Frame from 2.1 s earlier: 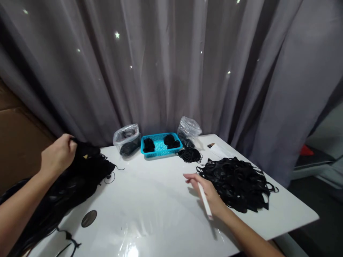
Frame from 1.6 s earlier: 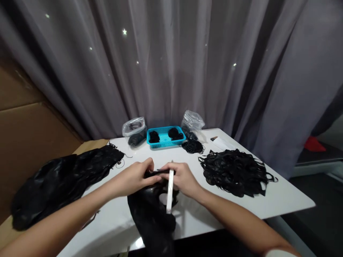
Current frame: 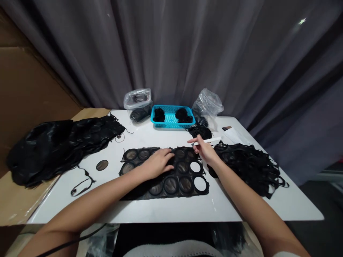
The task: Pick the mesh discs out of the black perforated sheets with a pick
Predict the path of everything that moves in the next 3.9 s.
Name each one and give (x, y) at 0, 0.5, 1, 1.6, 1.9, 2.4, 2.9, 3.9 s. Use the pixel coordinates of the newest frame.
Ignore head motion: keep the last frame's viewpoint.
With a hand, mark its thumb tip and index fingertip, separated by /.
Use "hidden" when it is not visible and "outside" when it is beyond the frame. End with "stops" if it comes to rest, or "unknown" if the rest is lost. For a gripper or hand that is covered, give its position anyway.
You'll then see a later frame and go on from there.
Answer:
white pick tool: (208, 141) (205, 148) (207, 148) (204, 144) (248, 131) (229, 173) (213, 168) (218, 158)
black perforated sheet: (163, 173) (161, 173) (163, 172) (163, 173) (165, 139) (164, 163) (161, 161) (161, 161)
left hand: (172, 166)/(174, 156) (182, 174)/(188, 160) (180, 170)/(186, 157) (135, 151)/(131, 150) (121, 131)/(117, 131) (127, 182)/(125, 182) (191, 197)/(198, 180) (185, 200)/(194, 181)
right hand: (198, 135)/(191, 142) (194, 150)/(196, 153) (194, 150)/(198, 154) (193, 146)/(198, 148) (220, 130)/(223, 135) (211, 175)/(215, 179) (199, 172)/(203, 176) (206, 157)/(203, 160)

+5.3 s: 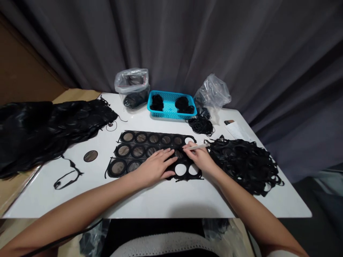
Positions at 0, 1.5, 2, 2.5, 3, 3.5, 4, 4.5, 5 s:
white pick tool: (197, 147) (188, 134) (188, 135) (200, 124) (174, 134) (174, 135) (174, 135) (176, 140) (177, 147)
left hand: (175, 177)/(177, 161) (172, 158)/(175, 147) (172, 159)/(176, 147) (169, 161)/(171, 146) (160, 162)/(163, 148) (160, 162)/(163, 148) (160, 162)/(164, 148) (160, 162)/(163, 148) (159, 171)/(164, 158)
right hand: (186, 148)/(187, 151) (178, 139)/(179, 142) (177, 140)/(180, 144) (189, 124)/(189, 128) (165, 140)/(166, 143) (165, 140)/(166, 143) (165, 140)/(166, 143) (167, 140)/(164, 143) (169, 147)/(168, 150)

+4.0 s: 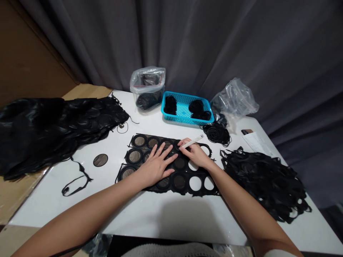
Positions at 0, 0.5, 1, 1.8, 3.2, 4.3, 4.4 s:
white pick tool: (191, 142) (193, 149) (195, 157) (190, 166) (195, 183) (177, 179) (177, 179)
left hand: (173, 171)/(178, 155) (173, 170)/(177, 156) (172, 181)/(179, 167) (170, 185)/(180, 172) (170, 209)/(180, 194) (155, 211)/(162, 195) (155, 211)/(162, 195)
right hand: (180, 147)/(182, 151) (182, 147)/(179, 149) (186, 157)/(184, 159) (179, 167)/(177, 169) (181, 188)/(182, 193) (165, 187)/(169, 193) (164, 187)/(168, 193)

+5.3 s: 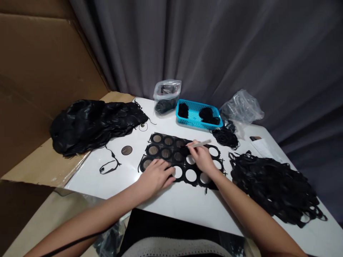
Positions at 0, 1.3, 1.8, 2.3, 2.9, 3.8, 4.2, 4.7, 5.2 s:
white pick tool: (200, 144) (188, 151) (196, 146) (194, 142) (191, 137) (199, 126) (175, 136) (171, 134) (167, 131)
left hand: (173, 180)/(175, 172) (171, 175)/(177, 164) (170, 174)/(177, 164) (172, 157)/(176, 147) (174, 157)/(176, 145) (173, 160)/(174, 148) (164, 161)/(165, 148) (164, 162)/(165, 148) (158, 158)/(155, 145)
right hand: (190, 146)/(189, 150) (179, 156)/(180, 159) (187, 147)/(186, 151) unknown

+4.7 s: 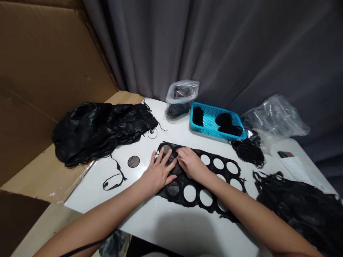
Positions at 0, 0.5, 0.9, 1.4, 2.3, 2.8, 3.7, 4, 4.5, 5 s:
white pick tool: (186, 145) (181, 141) (175, 145) (189, 134) (171, 162) (200, 142) (186, 175) (206, 148) (219, 156) (188, 189)
second bunch of black mesh discs: hidden hidden hidden (174, 138) (180, 141) (184, 142) (189, 149) (190, 152) (196, 156) hidden
left hand: (176, 176)/(177, 160) (168, 171)/(165, 155) (165, 171)/(164, 157) (165, 172)/(163, 157) (160, 188)/(161, 174) (160, 187)/(162, 174) (171, 193)/(176, 178) (171, 193)/(175, 178) (169, 210)/(173, 193) (166, 219)/(172, 202)
right hand: (179, 156)/(178, 159) (173, 143)/(172, 145) (166, 151)/(168, 153) (178, 137)/(175, 140) (162, 168)/(163, 172) (184, 145)/(183, 148) (177, 174)/(175, 178) (192, 152)/(190, 155) (200, 155)/(198, 157) (176, 195)/(178, 200)

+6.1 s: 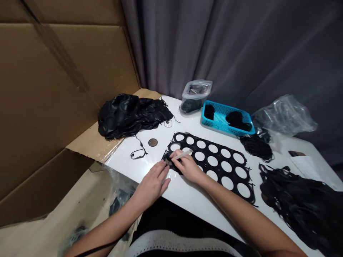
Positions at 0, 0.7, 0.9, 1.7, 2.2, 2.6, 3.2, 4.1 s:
white pick tool: (181, 155) (179, 156) (180, 156) (212, 136) outside (310, 171) (260, 155) (255, 161)
black perforated sheet: (207, 161) (207, 161) (207, 161) (207, 161) (201, 156) (197, 154) (201, 154) (201, 154)
second bunch of black mesh discs: hidden hidden hidden (190, 141) outside hidden hidden (316, 181)
left hand: (169, 179)/(171, 167) (167, 178)/(171, 168) (167, 178)/(171, 168) (166, 175)/(170, 168) (174, 134)/(173, 129) (174, 124)/(173, 125) (231, 166)/(237, 155) (230, 166)/(237, 155)
right hand: (173, 158)/(172, 161) (171, 161)/(173, 164) (171, 161)/(173, 164) (195, 137)/(201, 143) outside/(341, 202) (280, 160)/(280, 162) (246, 152)/(246, 156) (243, 155)/(242, 156)

